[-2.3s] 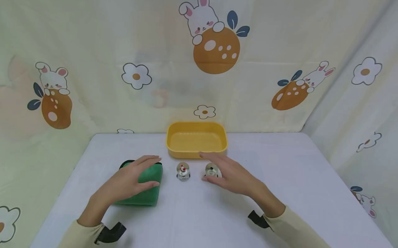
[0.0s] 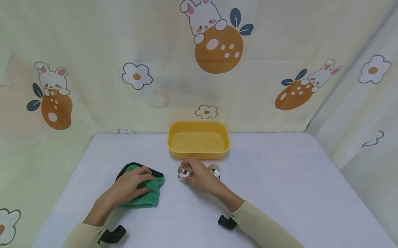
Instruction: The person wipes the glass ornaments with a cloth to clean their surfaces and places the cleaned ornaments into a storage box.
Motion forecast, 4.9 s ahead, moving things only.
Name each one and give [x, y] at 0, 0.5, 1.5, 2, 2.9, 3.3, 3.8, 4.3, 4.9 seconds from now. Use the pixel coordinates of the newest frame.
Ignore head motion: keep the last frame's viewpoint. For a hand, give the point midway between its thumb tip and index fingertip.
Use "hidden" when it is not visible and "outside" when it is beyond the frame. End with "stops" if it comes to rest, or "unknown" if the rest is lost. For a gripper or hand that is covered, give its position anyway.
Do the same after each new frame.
green cloth with black trim: [142, 186] [139, 183] [145, 166] [165, 161] [189, 166] [190, 166] [187, 164] [188, 169] [190, 171]
snow globe with red figurine and white base: [184, 173] [184, 171] [199, 168] [202, 164] [201, 161] [202, 159] [200, 155] [204, 160] [204, 161]
left hand: [160, 183] [153, 174] [156, 155] [174, 150] [197, 155] [199, 157] [194, 154] [196, 157] [198, 158]
right hand: [190, 170] [189, 169] [203, 166] [206, 162] [204, 158] [203, 158] [207, 156] [213, 160] [215, 161]

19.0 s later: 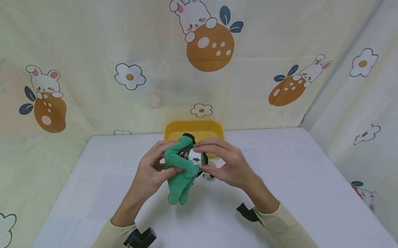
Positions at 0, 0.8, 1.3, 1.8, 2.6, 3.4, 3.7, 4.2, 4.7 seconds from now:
left hand: [188, 155] [189, 158] [186, 156] [189, 157] [188, 155] [185, 152] [182, 148] [184, 152] [186, 154]

